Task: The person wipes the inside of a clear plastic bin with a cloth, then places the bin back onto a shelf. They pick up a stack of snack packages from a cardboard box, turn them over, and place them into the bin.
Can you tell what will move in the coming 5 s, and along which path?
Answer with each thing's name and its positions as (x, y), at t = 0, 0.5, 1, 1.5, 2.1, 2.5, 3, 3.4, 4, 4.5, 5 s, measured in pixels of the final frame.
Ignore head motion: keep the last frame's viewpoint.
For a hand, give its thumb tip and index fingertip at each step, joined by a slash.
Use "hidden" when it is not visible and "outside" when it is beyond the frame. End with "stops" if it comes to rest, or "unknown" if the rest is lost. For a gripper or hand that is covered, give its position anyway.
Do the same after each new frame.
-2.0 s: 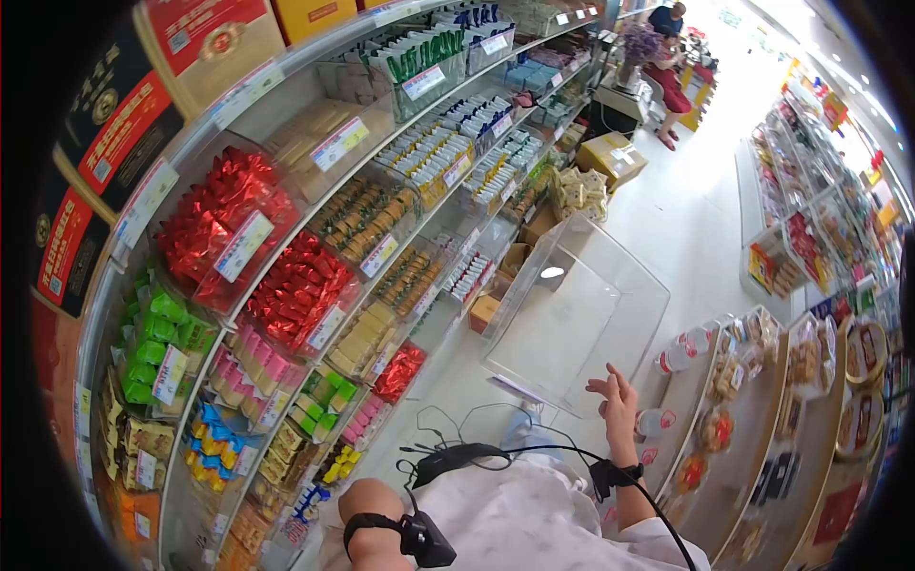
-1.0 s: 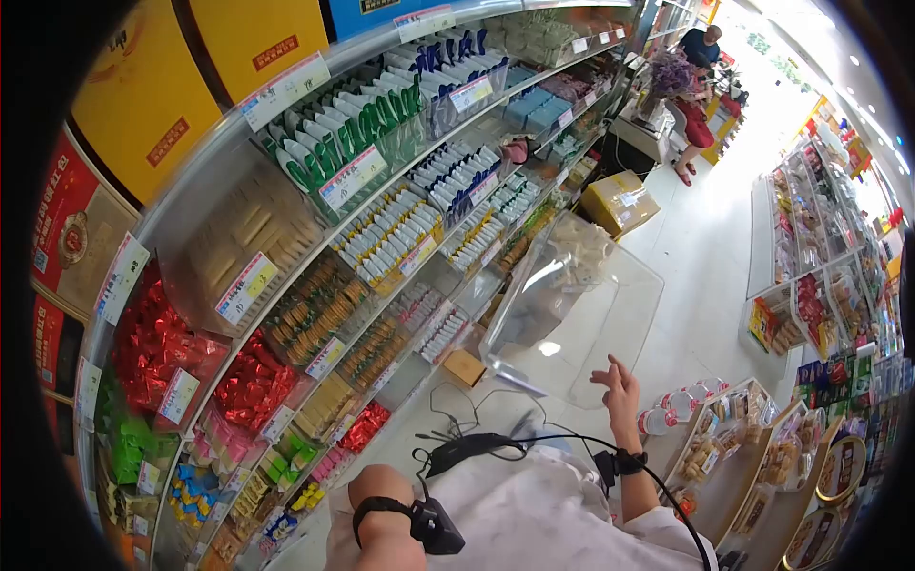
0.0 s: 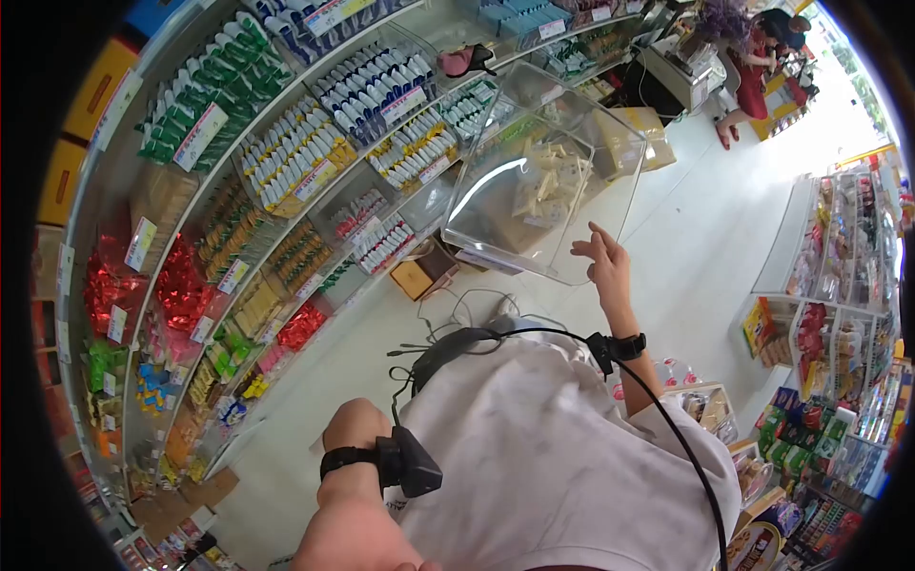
clear plastic bin with price label: (546, 174) (538, 187) (555, 161) (597, 112) (573, 71) (543, 17) outside outside outside outside outside
left hand: outside outside outside (483, 101)/(484, 85) (520, 102)/(459, 76) (487, 90)/(468, 80) (500, 34)/(480, 38) (507, 23)/(497, 29) (503, 25)/(475, 25) (533, 22)/(464, 27) (502, 39)/(451, 39)
right hand: (594, 232)/(587, 226) (591, 250)/(586, 241) (614, 221)/(605, 213) (660, 155)/(648, 145) (645, 112)/(629, 106) (632, 52)/(618, 47) (633, 47)/(605, 73) (584, 33)/(566, 50) (578, 30)/(567, 37) (570, 17)/(555, 25) outside

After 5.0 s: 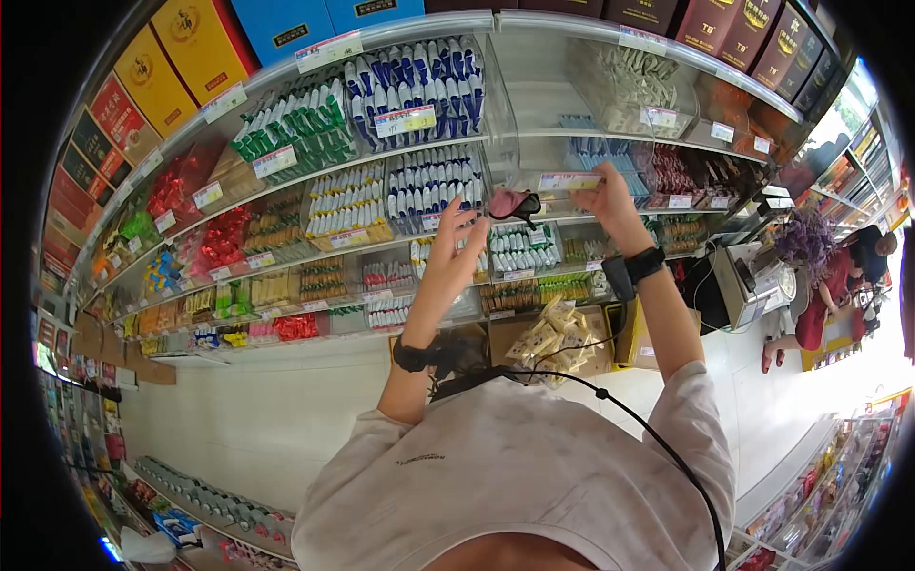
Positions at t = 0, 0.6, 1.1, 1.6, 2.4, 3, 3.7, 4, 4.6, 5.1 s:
clear plastic bin with price label: (558, 114) (543, 81) stops
left hand: (482, 222)/(461, 199) (442, 247)/(427, 221) (433, 259)/(417, 232) (438, 262)/(423, 233) (439, 263)/(426, 237) (441, 258)/(431, 232) (445, 248)/(435, 223) (466, 218)/(458, 196) (528, 154)/(495, 114) (519, 171)/(503, 147)
right hand: (596, 162)/(586, 170) (580, 105)/(566, 117) (576, 96)/(564, 107) (576, 98)/(564, 108) (578, 97)/(564, 107) (578, 94)/(566, 102) (577, 95)/(566, 104) (579, 102)/(565, 109) (572, 94)/(559, 102) (571, 92)/(558, 99)

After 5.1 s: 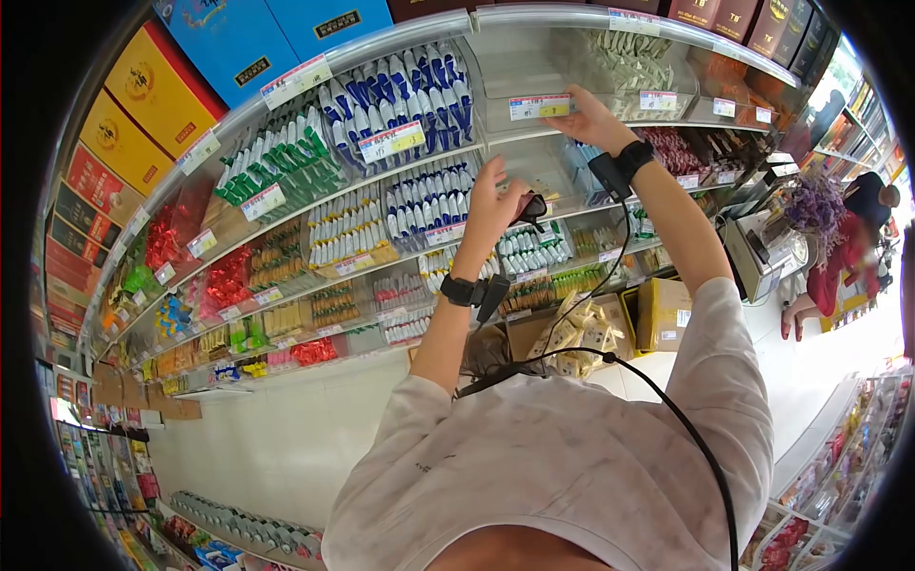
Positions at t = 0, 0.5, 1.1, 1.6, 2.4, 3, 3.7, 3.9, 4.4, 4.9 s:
clear plastic bin with price label: (529, 77) (534, 71) (528, 75) (526, 78) (525, 121) stops
left hand: (521, 181)/(500, 156) (500, 182)/(480, 157) (529, 149)/(487, 112) (524, 151)/(489, 119) (545, 198)/(571, 205) (526, 268)/(543, 293) (529, 302)/(530, 282) (532, 304)/(535, 283) (544, 292)/(541, 278) (500, 297)/(505, 289)
right hand: (564, 88)/(551, 96) (574, 78)/(560, 86) (571, 85)/(559, 92) (563, 89)/(547, 100) (616, 184)/(615, 244) (538, 257)/(543, 330) (567, 232)/(489, 215) (568, 234)/(491, 217) (556, 247)/(500, 254) (596, 290)/(575, 289)

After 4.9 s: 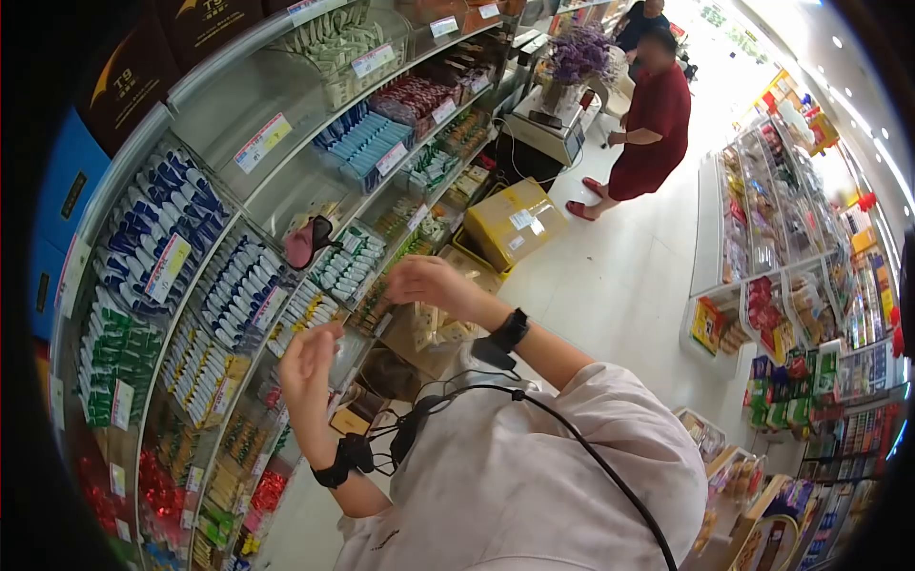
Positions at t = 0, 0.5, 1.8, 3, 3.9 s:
pale yellow square snack package: hidden hidden (461, 271) (357, 254) (389, 288)
left hand: (328, 333)/(329, 323) (315, 324)/(323, 338) (339, 303)/(339, 320) (347, 271)/(336, 257) (363, 287)/(376, 280)
right hand: (407, 261)/(391, 274) (491, 285)/(483, 285) (457, 282)/(470, 277) (376, 273)/(368, 245) (422, 300)/(412, 271)

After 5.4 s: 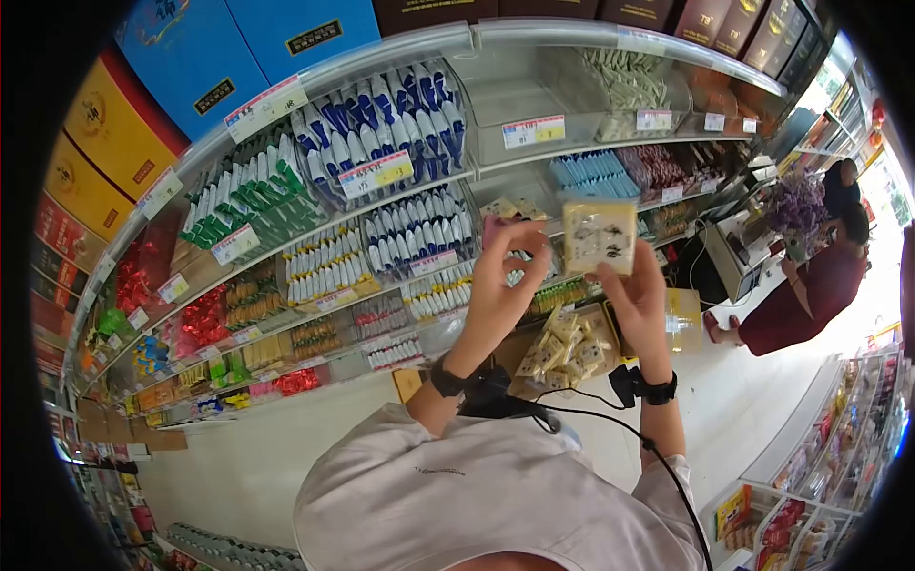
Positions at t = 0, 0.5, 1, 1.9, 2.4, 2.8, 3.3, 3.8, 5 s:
pale yellow square snack package: (599, 237) (596, 205) (539, 84) hidden hidden hidden (497, 111) stops
pale yellow square snack package: hidden hidden hidden hidden hidden hidden hidden (603, 342) (589, 286)
left hand: (552, 257)/(547, 230) (559, 363)/(629, 305) (500, 322)/(525, 259) (429, 268)/(436, 237) (418, 276)/(426, 246) (434, 274)/(446, 246) (534, 267)/(548, 257) (551, 288)/(555, 288) (587, 305)/(593, 270)
right hand: (606, 269)/(612, 239) (604, 222)/(606, 205) (540, 92)/(546, 82) (453, 88)/(454, 90) (453, 70)/(458, 74) (481, 66)/(483, 61) (669, 215)/(660, 193) (601, 347)/(612, 349) (612, 287)/(605, 282)

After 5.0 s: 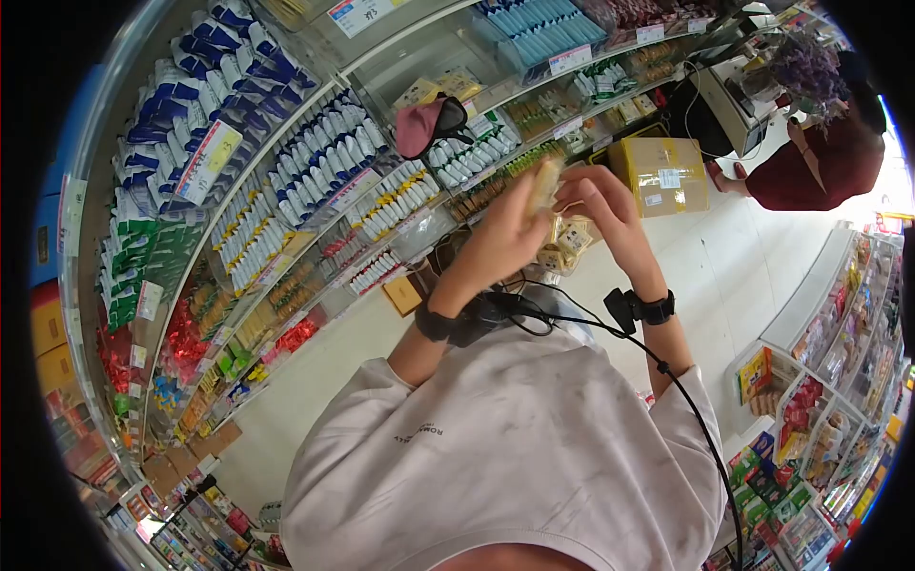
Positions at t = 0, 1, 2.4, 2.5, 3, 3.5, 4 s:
pale yellow square snack package: (543, 187) (512, 192) (465, 195) (491, 197) (504, 196) (505, 183) (495, 172)
pale yellow square snack package: hidden hidden (612, 192) (605, 174) (562, 183) (538, 160) (528, 154)
left hand: (546, 214)/(546, 160) (475, 179)/(504, 171) (479, 218)/(466, 170) (487, 225)/(494, 173) (530, 240)/(484, 150) (533, 220)/(476, 141) (505, 199)/(453, 138)
right hand: (577, 188)/(567, 175) (629, 169)/(612, 165) (622, 208)/(622, 196) (616, 192)/(614, 174) (560, 199)/(553, 159) (549, 212)/(551, 156) (513, 208)/(532, 136)

